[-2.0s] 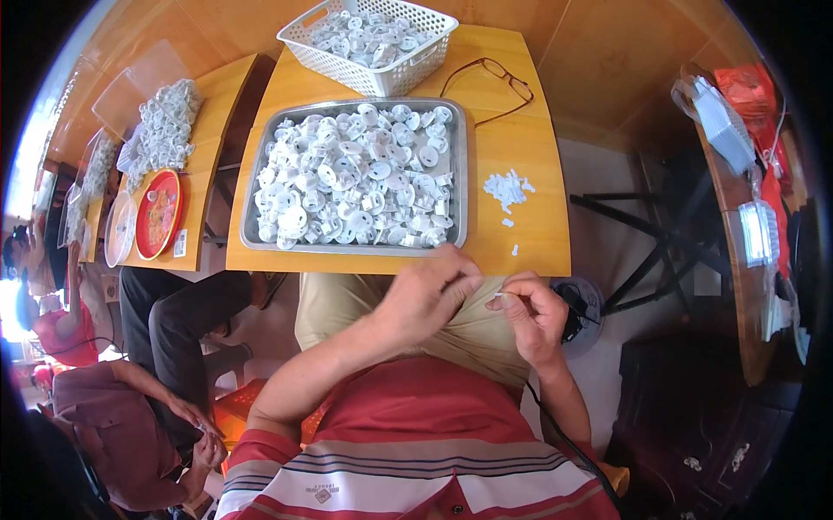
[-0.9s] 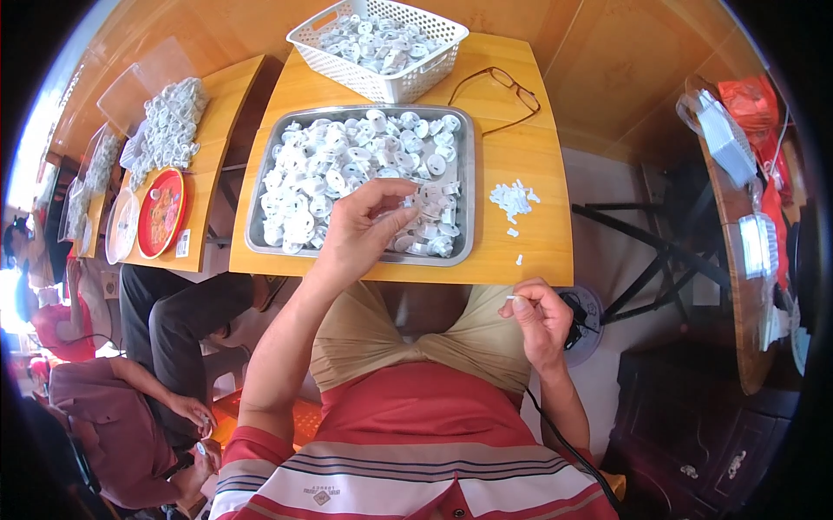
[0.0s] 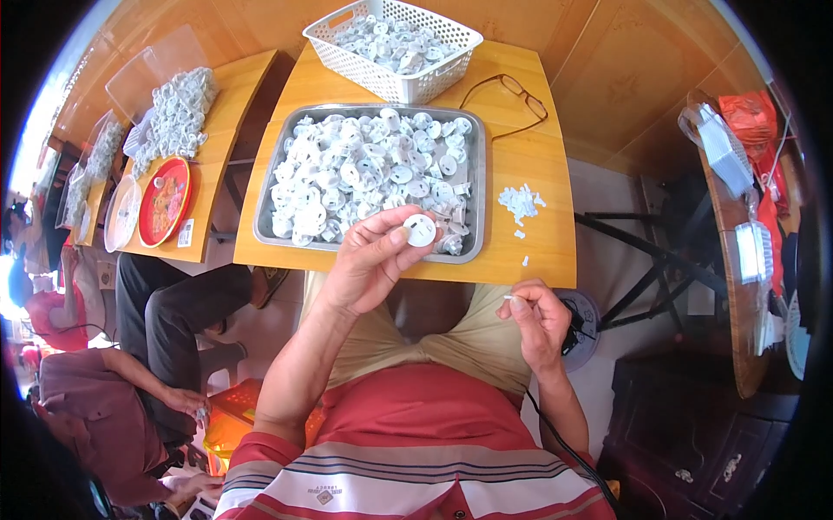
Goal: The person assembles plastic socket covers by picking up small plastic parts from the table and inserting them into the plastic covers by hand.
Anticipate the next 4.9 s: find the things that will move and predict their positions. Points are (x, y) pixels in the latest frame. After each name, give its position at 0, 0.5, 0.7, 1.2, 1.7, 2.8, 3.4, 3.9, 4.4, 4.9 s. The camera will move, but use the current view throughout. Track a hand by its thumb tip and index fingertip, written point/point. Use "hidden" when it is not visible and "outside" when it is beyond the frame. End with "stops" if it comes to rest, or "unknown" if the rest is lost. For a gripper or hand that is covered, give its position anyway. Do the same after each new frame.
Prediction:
round white plastic socket cover: (419, 230) (444, 259) (453, 268) (458, 274) (459, 275) (458, 274) (461, 274) stops
small white plastic insert: (509, 298) (485, 277) (472, 275) (467, 280) hidden hidden hidden hidden hidden hidden
left hand: (399, 232)/(416, 209) (428, 266)/(441, 239) (438, 278)/(449, 249) (446, 288)/(457, 261) (449, 290)/(461, 266) (451, 291)/(458, 263) (452, 292)/(456, 261) (454, 290)/(458, 259) (454, 292)/(458, 263) (452, 295)/(457, 267)
right hand: (515, 299)/(512, 301) (489, 280)/(493, 278) (478, 279)/(483, 276) (469, 279)/(478, 276) (467, 285)/(476, 279) (467, 287)/(473, 281) (470, 285)/(474, 276) (473, 288)/(477, 276) (472, 293)/(476, 276) (509, 287)/(519, 267)

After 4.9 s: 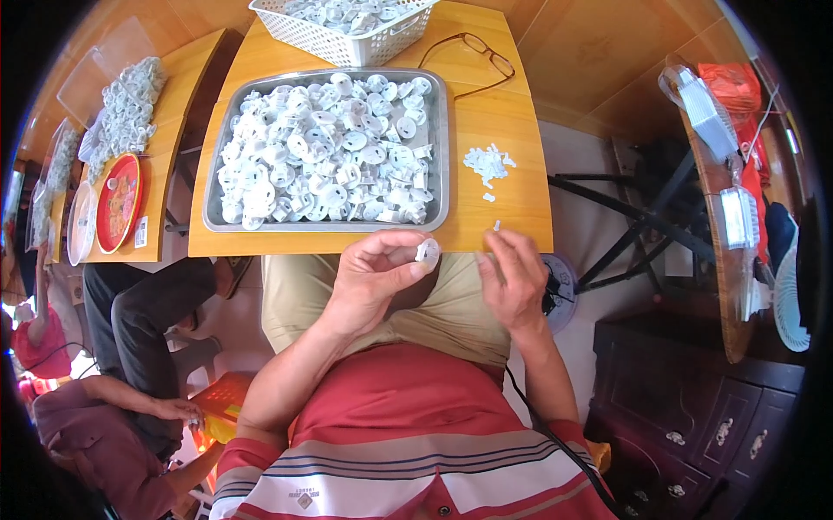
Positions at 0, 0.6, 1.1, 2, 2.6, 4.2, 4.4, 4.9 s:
round white plastic socket cover: (406, 127) (406, 127) (406, 127) (406, 123) (422, 137) (441, 247) stops
small white plastic insert: (496, 225) (496, 222) (491, 239) (495, 250) hidden hidden hidden hidden
left hand: (419, 269)/(421, 237) (419, 276)/(418, 245) (415, 258)/(416, 228) (405, 125)/(410, 112) (421, 159)/(424, 131) (432, 261)/(444, 233) stops
right hand: (481, 255)/(491, 233) (491, 253)/(502, 230) (491, 253)/(493, 246) (495, 254)/(499, 250) (503, 249)/(507, 249) (446, 257)/(455, 252) stops

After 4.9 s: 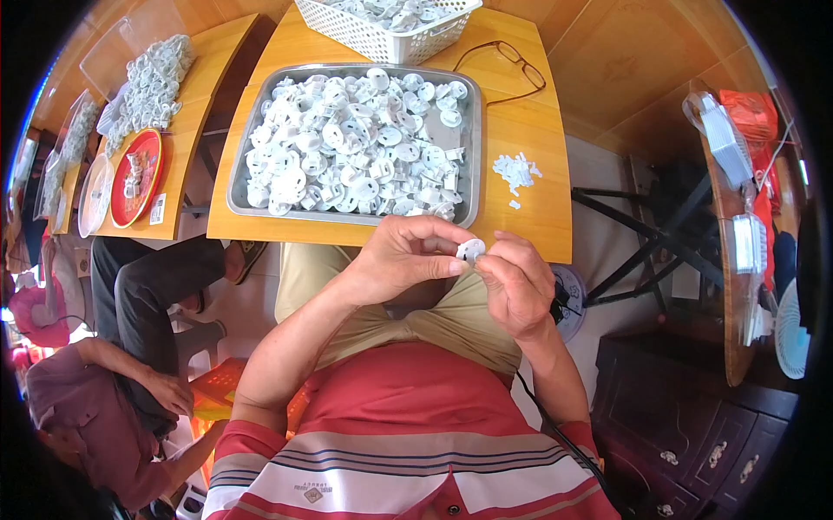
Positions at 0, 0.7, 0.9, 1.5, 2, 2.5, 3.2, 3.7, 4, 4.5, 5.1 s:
round white plastic socket cover: (471, 251) (470, 255) (471, 258) (468, 260) (468, 263) (452, 260) (452, 269) (448, 270) stops
small white plastic insert: (514, 204) (514, 204) (514, 204) (514, 204) (514, 204) (514, 204) (503, 247) (510, 246) (517, 219) (519, 212) (523, 214)
left hand: (460, 264)/(475, 240) (460, 271)/(474, 247) (459, 275)/(474, 252) (460, 277)/(472, 251) (461, 280)/(472, 255) (445, 275)/(452, 252) (444, 281)/(453, 261) stops
right hand: (475, 263)/(484, 258) (475, 263)/(483, 262) (475, 263)/(485, 260) (472, 272)/(480, 261) (473, 269)/(480, 264) (514, 228)/(519, 221) (504, 264)/(513, 250) (513, 249)/(521, 245) (519, 223)/(528, 223) (522, 215)/(527, 211) (527, 209)/(529, 203)

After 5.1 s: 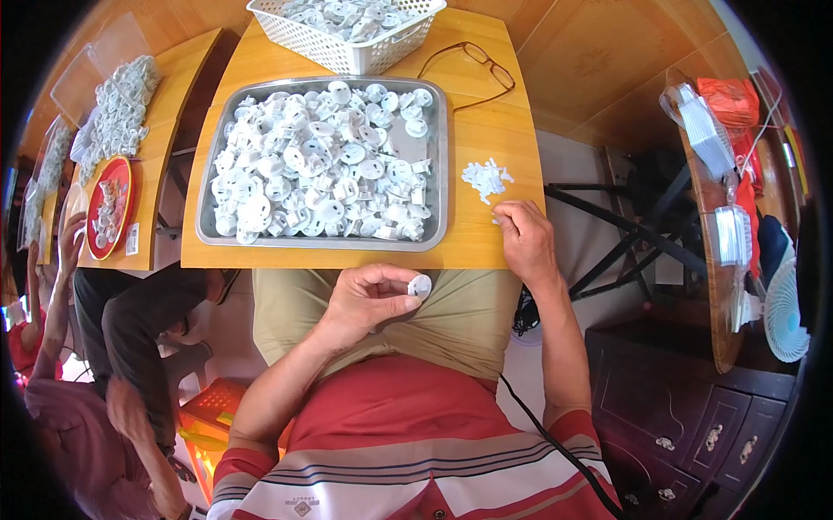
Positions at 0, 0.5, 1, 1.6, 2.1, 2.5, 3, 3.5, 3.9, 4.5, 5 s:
round white plastic socket cover: (419, 286) (418, 287) (416, 288) (420, 291) (421, 287) (421, 289) (420, 288) (421, 282) (421, 278) (375, 21) hidden
small white plastic insert: (495, 221) (495, 221) (495, 221) (486, 258) (499, 258) (498, 244) (501, 232) (495, 229) (496, 234) (492, 240) (488, 246)
right hand: (500, 216)/(501, 210) (508, 209)/(509, 204) (507, 229)/(509, 216) (487, 275)/(492, 259) (500, 258)/(508, 256) (503, 246)/(509, 244) (504, 234)/(505, 224) (498, 232)/(504, 231) (501, 235)/(504, 235) (498, 243)/(503, 241) (492, 248)/(496, 247)

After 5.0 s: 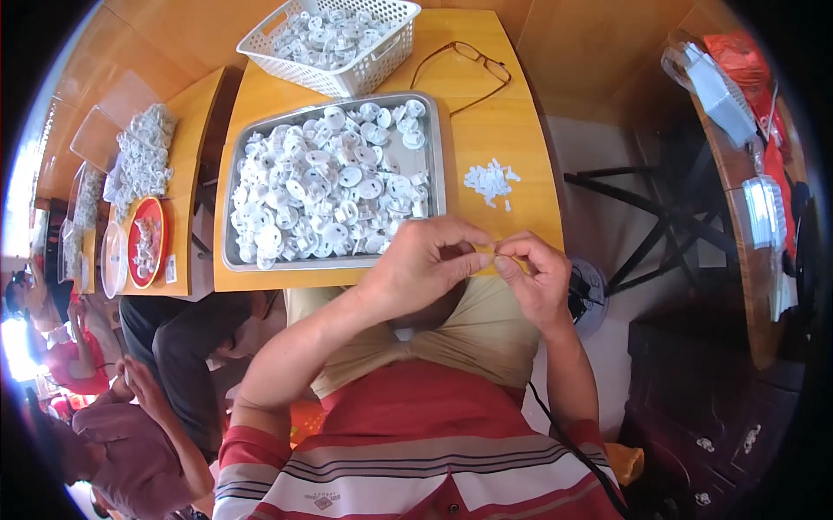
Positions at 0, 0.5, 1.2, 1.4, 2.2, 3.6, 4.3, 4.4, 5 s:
round white plastic socket cover: hidden hidden hidden hidden (411, 200) (421, 254) (419, 248) (421, 247) (419, 259)
small white plastic insert: (495, 255) (488, 278) (493, 266) (493, 270) (495, 261) hidden hidden hidden hidden
left hand: (481, 255)/(483, 240) (478, 277)/(480, 277) (437, 219)/(432, 208) (419, 185)/(414, 172) (400, 214)/(397, 207) (427, 275)/(414, 242) (424, 269)/(416, 247) (420, 268)/(418, 246) (420, 275)/(417, 240)
right hand: (498, 256)/(503, 255) (486, 280)/(494, 275) (496, 268)/(497, 267) (499, 271)/(500, 270) (500, 263)/(499, 266) (438, 243)/(438, 242) (436, 245)/(439, 241) (439, 245)/(442, 240) (436, 251)/(439, 246)

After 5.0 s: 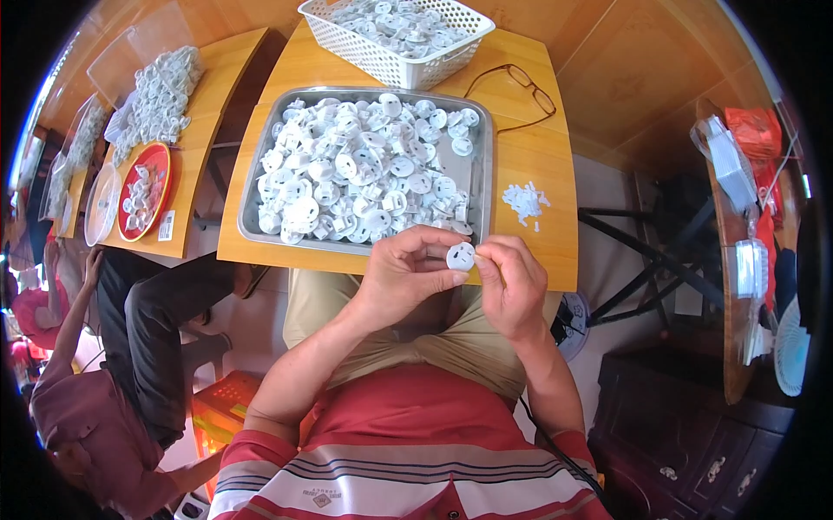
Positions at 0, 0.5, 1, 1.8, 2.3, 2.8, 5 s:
round white plastic socket cover: (461, 257) (463, 256) (465, 257) (465, 262) (467, 265) (471, 269) (472, 287)
small white plastic insert: (536, 226) (536, 226) (536, 226) (536, 226) (536, 226) (536, 226) (531, 248)
left hand: (459, 274)/(461, 239) (459, 275)/(462, 242) (455, 276)/(462, 246) (456, 278)/(463, 251) (458, 282)/(467, 254) (461, 286)/(471, 258) (462, 301)/(473, 275)
right hand: (479, 253)/(485, 248) (484, 267)/(483, 261) (487, 268)/(484, 260) (487, 272)/(486, 264) (483, 274)/(483, 267) (479, 279)/(487, 272) (526, 271)/(535, 252)

